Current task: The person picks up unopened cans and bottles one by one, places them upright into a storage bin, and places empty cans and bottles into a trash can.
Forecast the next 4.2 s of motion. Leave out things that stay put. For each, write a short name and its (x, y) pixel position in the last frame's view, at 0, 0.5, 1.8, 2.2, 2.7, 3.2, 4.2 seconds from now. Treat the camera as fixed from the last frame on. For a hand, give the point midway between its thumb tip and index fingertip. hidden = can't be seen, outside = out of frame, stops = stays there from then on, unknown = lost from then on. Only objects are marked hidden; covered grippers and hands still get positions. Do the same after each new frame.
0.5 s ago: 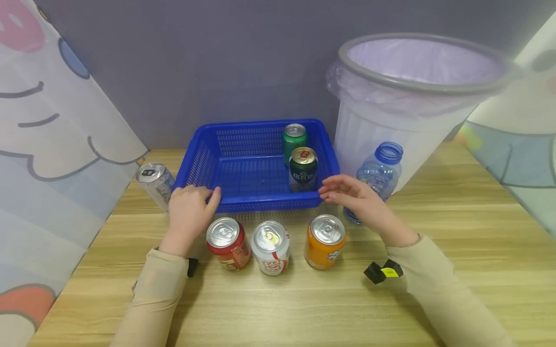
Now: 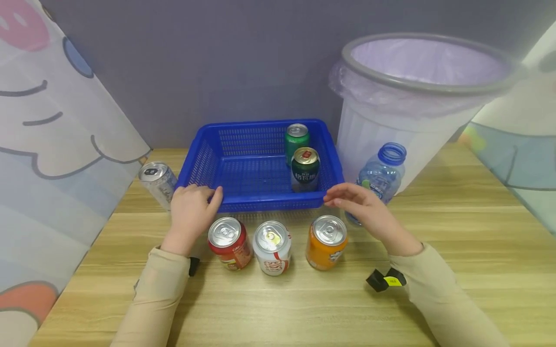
right hand: (332, 199) (336, 208) (329, 234) (324, 238) (320, 241) (319, 244) (317, 246)

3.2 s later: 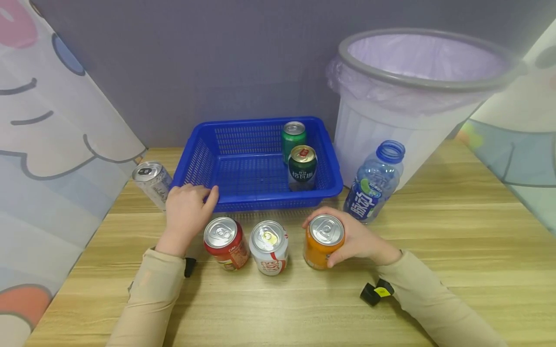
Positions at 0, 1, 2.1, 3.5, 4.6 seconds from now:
orange Fanta can: (324, 241) (323, 242) (325, 241) (329, 231) (319, 200)
right hand: (317, 244) (315, 246) (315, 244) (321, 232) (306, 197)

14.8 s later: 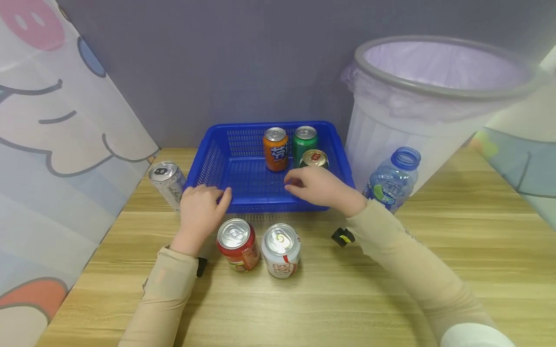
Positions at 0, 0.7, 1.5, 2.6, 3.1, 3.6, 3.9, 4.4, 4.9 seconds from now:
right hand: (284, 188) (296, 198) (307, 214) (296, 243) (289, 247) (288, 249) (283, 250) (272, 252) (264, 253)

